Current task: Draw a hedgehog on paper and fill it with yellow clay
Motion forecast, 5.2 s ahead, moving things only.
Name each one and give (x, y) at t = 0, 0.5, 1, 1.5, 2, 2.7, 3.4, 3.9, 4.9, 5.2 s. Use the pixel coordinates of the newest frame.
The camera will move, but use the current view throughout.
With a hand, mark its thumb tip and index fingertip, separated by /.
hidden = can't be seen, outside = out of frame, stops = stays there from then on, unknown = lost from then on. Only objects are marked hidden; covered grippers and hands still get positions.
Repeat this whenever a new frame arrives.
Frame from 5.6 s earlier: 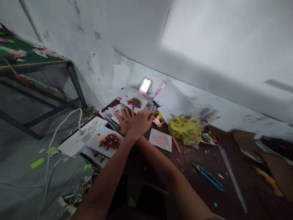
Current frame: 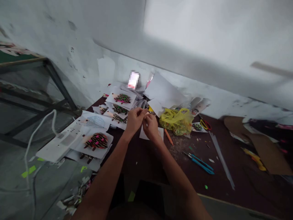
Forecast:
small white paper with orange hedgehog outline: (152, 133) (152, 133) (152, 133) (152, 133) (152, 133) (149, 133) (150, 129) (151, 126) stops
left hand: (147, 109)/(146, 115) (152, 115)/(154, 114) (153, 115)/(151, 116) (158, 121)/(152, 125) (156, 122)/(153, 126) (145, 124)/(146, 125) (143, 122)/(144, 124) (143, 122)/(144, 123) (142, 125)/(142, 125) (142, 125)/(143, 125)
right hand: (142, 118)/(139, 117) (154, 122)/(150, 119) (159, 121)/(157, 124) (154, 123)/(153, 124) (153, 123)/(152, 124) (153, 130)/(150, 128) (155, 128)/(153, 129) (153, 129)/(151, 128) (149, 133)/(148, 133) (151, 136)/(148, 132)

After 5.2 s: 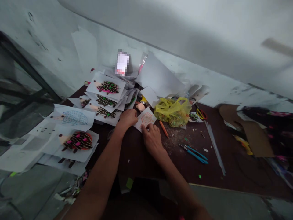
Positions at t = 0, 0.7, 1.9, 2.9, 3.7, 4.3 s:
left hand: (135, 117)/(136, 118) (135, 118)/(136, 119) (133, 109)/(133, 113) (95, 109)/(93, 105) (114, 109)/(116, 107) (135, 119)/(137, 117)

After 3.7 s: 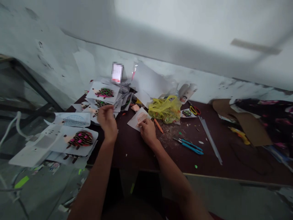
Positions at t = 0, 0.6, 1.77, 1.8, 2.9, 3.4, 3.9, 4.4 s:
left hand: (110, 109)/(111, 107) (131, 119)/(133, 117) (138, 120)/(141, 120) stops

